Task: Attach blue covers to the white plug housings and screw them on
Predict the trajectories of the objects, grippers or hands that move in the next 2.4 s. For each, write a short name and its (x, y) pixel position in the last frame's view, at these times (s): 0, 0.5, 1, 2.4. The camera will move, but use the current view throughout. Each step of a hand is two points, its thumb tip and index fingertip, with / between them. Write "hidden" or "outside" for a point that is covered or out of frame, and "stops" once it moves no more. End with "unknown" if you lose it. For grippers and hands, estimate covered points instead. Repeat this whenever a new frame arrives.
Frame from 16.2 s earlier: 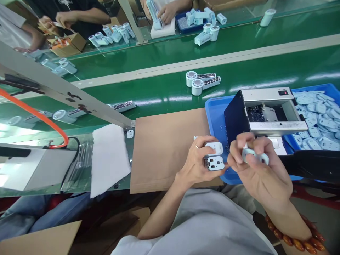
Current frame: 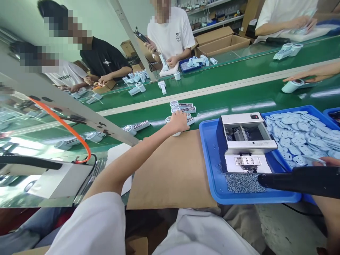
pair of white plug housings: (182, 122) (188, 112) (189, 172) (196, 169)
light blue cover: hidden hidden (214, 201) (195, 159)
light blue cover: hidden hidden (224, 201) (214, 175)
left hand: (188, 126)/(186, 118) (190, 123)/(185, 110) (199, 188)/(189, 159) (211, 177)/(196, 167)

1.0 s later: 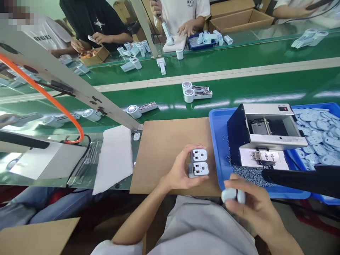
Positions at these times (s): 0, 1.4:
pair of white plug housings: (199, 162) (208, 160)
light blue cover: (229, 195) (208, 150)
light blue cover: (241, 196) (234, 169)
left hand: (208, 179)/(200, 149) (223, 170)/(211, 158)
right hand: (226, 201)/(227, 191) (229, 164)/(236, 164)

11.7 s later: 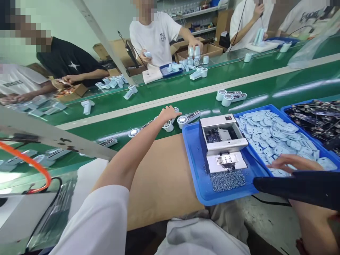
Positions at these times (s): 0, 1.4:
white plug housing: (140, 130) (151, 129)
left hand: (180, 114)/(175, 110) (159, 127)/(156, 122)

